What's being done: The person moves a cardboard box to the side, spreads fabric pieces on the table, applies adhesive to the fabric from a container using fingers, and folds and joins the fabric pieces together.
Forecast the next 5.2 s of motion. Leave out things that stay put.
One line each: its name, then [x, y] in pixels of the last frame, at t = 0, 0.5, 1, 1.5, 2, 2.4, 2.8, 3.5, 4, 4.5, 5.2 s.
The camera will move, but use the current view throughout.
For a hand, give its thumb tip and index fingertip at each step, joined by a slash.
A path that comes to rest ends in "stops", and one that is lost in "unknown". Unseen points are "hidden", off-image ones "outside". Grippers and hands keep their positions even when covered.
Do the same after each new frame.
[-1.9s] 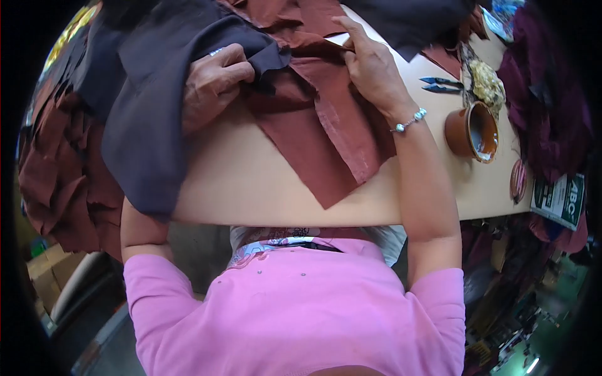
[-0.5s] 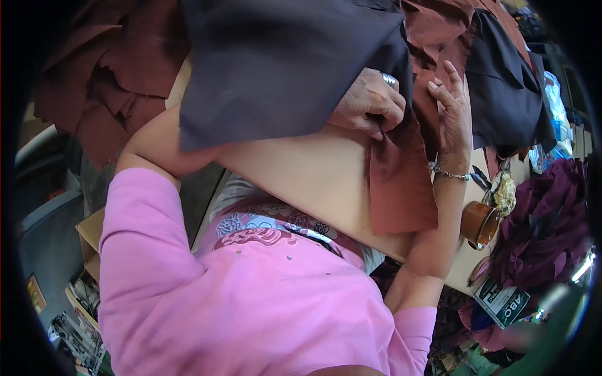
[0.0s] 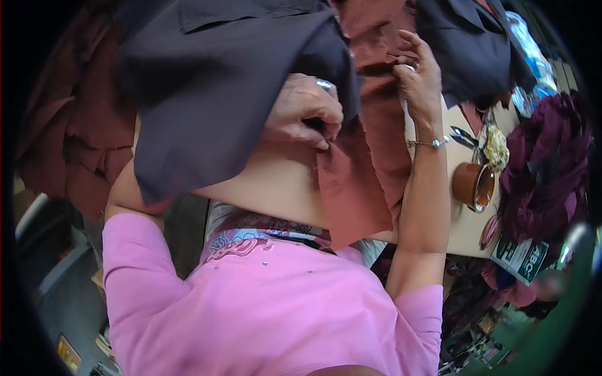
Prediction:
rust-brown fabric piece: [369, 141] [374, 146] [368, 140] [361, 133] [369, 138] [358, 124] [375, 134] [381, 133] [384, 133] [383, 138] [382, 140]
dark grey fabric piece: [226, 85] [235, 62] [240, 41] [231, 42] [245, 42] [247, 31] [263, 45] stops
left hand: [312, 144]/[317, 130] [325, 139]/[320, 126] [332, 128]/[332, 119] [323, 60]/[347, 55] [343, 115]/[355, 86] [327, 79]/[351, 63] [330, 161]/[357, 161] [327, 165]/[366, 158] [335, 182]/[368, 173] [335, 154]/[367, 141] [341, 135]/[376, 136]
right hand: [392, 62]/[399, 31] [394, 51]/[419, 25] [402, 44]/[426, 27] [402, 91]/[414, 58] [400, 99]/[416, 66] [402, 99]/[423, 67] [406, 137]/[430, 103] [401, 166]/[423, 137] [402, 167]/[419, 140] [408, 145]/[426, 113] [411, 139]/[428, 105]

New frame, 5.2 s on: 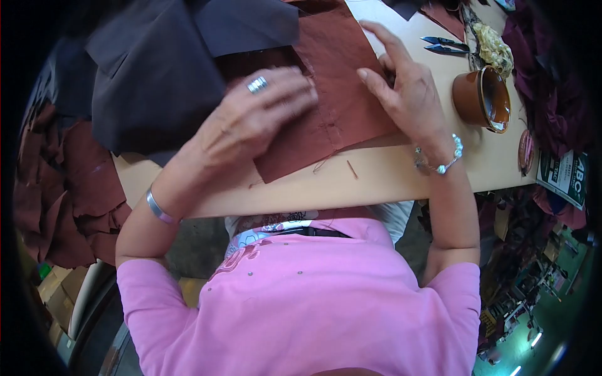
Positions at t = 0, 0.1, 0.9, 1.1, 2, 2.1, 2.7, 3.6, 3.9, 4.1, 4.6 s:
rust-brown fabric piece: [325, 89] [316, 94] [321, 93] [321, 93] [324, 128] [321, 126] [319, 124] [306, 130] [296, 125] stops
dark grey fabric piece: [160, 75] [160, 75] [160, 75] [160, 75] [171, 78] [170, 78] [169, 76] [151, 74] [149, 61] [146, 56] [147, 62]
left hand: [275, 108]/[312, 89] [268, 90]/[300, 69] [273, 95]/[308, 71] [275, 95]/[309, 71] [277, 103]/[303, 82] [275, 103]/[303, 82] [271, 102]/[300, 82] [269, 48]/[277, 34] [283, 15]/[270, 2] [276, 6]/outside [270, 1]/outside
right hand: [365, 71]/[359, 23] [357, 57]/[351, 10] [345, 149]/[323, 128] [335, 151]/[318, 132] [364, 64]/[370, 21] [352, 54]/[356, 6] [354, 56]/[350, 11] [311, 111]/[303, 96] [312, 106]/[303, 88] [309, 102]/[302, 85] [306, 90]/[299, 70]

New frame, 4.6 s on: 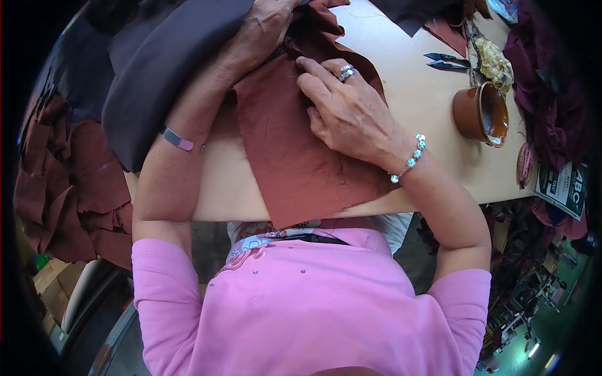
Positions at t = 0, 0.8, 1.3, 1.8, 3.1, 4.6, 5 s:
rust-brown fabric piece: [301, 136] [301, 135] [303, 132] [302, 132] [294, 103] [299, 111] [297, 114]
dark grey fabric piece: [160, 66] [162, 62] [154, 65] [151, 62] [140, 61] [149, 67] [149, 47]
left hand: [281, 14]/[287, 8] [288, 9]/[295, 5] [276, 37]/[275, 18] [266, 29]/[275, 17] [289, 16]/outside [290, 23]/outside [285, 26]/outside
right hand: [313, 104]/[308, 85] [306, 94]/[300, 65] [301, 89]/[302, 68] [305, 96]/[305, 78] [314, 159]/[307, 143] [319, 190]/[305, 171] [478, 139]/[499, 116]

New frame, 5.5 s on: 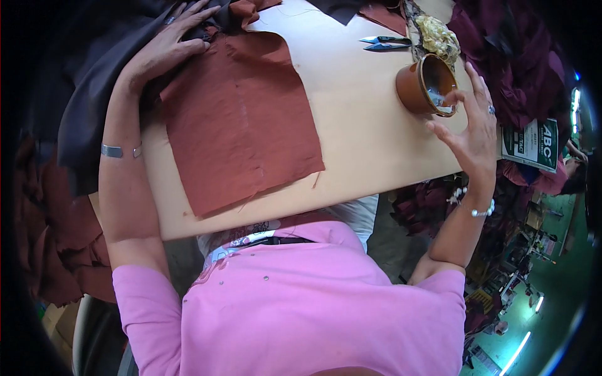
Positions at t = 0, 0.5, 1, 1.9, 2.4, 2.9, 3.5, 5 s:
dark grey fabric piece: [94, 80] [89, 104] hidden hidden [85, 121] [85, 117] [86, 112] [79, 133]
right hand: [429, 121]/[450, 103] [245, 71]/[227, 62] [245, 48]/[221, 44] [260, 119]/[236, 107] [276, 207]/[258, 190] [427, 118]/[436, 86] [337, 82]/[326, 65] [249, 107]/[221, 105]

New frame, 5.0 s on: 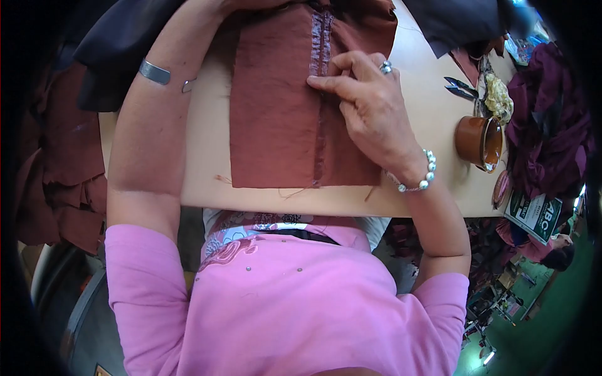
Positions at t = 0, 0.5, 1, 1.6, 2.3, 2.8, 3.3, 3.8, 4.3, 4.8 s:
rust-brown fabric piece: [306, 99] [306, 99] [306, 99] [306, 99] [306, 99] [306, 99] [306, 99] [303, 73] outside outside
dark grey fabric piece: [118, 42] hidden hidden hidden [125, 30] outside outside outside outside outside

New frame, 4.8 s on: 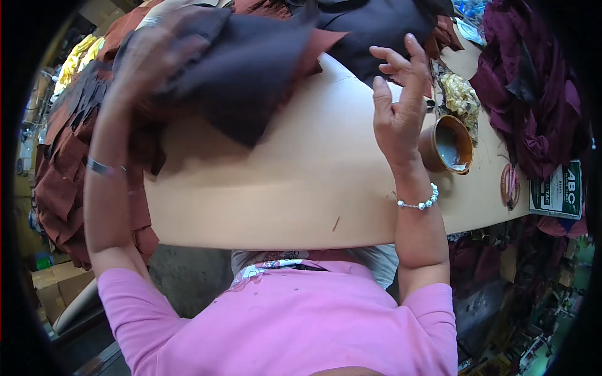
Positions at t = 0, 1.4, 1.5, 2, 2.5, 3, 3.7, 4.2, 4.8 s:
rust-brown fabric piece: [312, 52] [141, 136] stops
dark grey fabric piece: [230, 70] [214, 74] [216, 76] [220, 83] [221, 87] [223, 86] [217, 85] [218, 79] [206, 69]
left hand: [189, 46]/[200, 11] [283, 102]/[274, 98] [283, 103]/[275, 98] [283, 105]/[274, 99] [284, 106]/[274, 99] [283, 106]/[275, 99] [279, 105]/[268, 99] stops
right hand: [378, 78]/[404, 39] [330, 104]/[336, 57] [330, 105]/[336, 58] [331, 105]/[334, 59] [329, 106]/[328, 61] [328, 107]/[326, 64] [328, 111]/[324, 66] [325, 113]/[321, 68] [329, 112]/[325, 67]

